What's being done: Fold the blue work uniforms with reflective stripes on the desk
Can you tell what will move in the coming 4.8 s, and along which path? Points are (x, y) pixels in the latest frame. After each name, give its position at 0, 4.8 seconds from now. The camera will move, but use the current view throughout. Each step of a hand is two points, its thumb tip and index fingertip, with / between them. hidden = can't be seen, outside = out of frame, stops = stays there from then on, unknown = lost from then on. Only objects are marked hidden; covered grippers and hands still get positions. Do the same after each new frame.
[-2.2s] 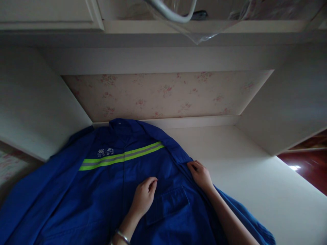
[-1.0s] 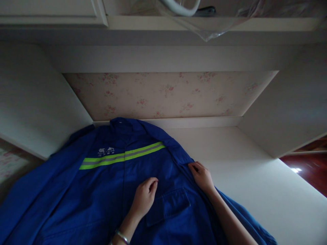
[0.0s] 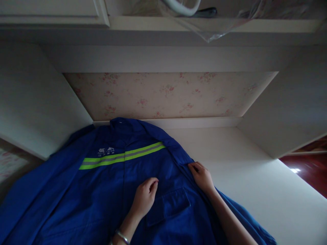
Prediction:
blue work jacket with one continuous reflective stripe: (125, 193) (164, 185)
right hand: (190, 165)/(188, 167) (171, 122)/(174, 115)

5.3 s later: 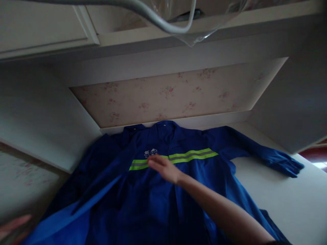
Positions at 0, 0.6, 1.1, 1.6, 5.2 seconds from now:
blue work jacket with one continuous reflective stripe: (175, 191) (182, 200) (184, 195) (181, 191) hidden
right hand: (151, 162)/(148, 160) outside/(193, 241) (231, 225)/(218, 207) (280, 167)/(280, 160) unknown

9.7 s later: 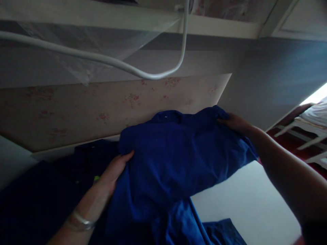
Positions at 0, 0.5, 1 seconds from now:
blue work jacket with one continuous reflective stripe: (181, 157) (207, 152) (207, 152)
left hand: (138, 152)/(139, 151) (149, 177)/(148, 173) (148, 219)/(147, 204)

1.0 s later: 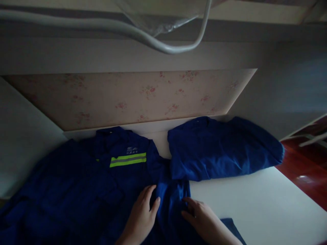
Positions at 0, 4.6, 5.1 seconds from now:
blue work jacket with two reflective pocket stripes: (102, 191) (145, 203) (143, 202)
right hand: (185, 212)/(181, 206) (218, 141)/(230, 140) unknown

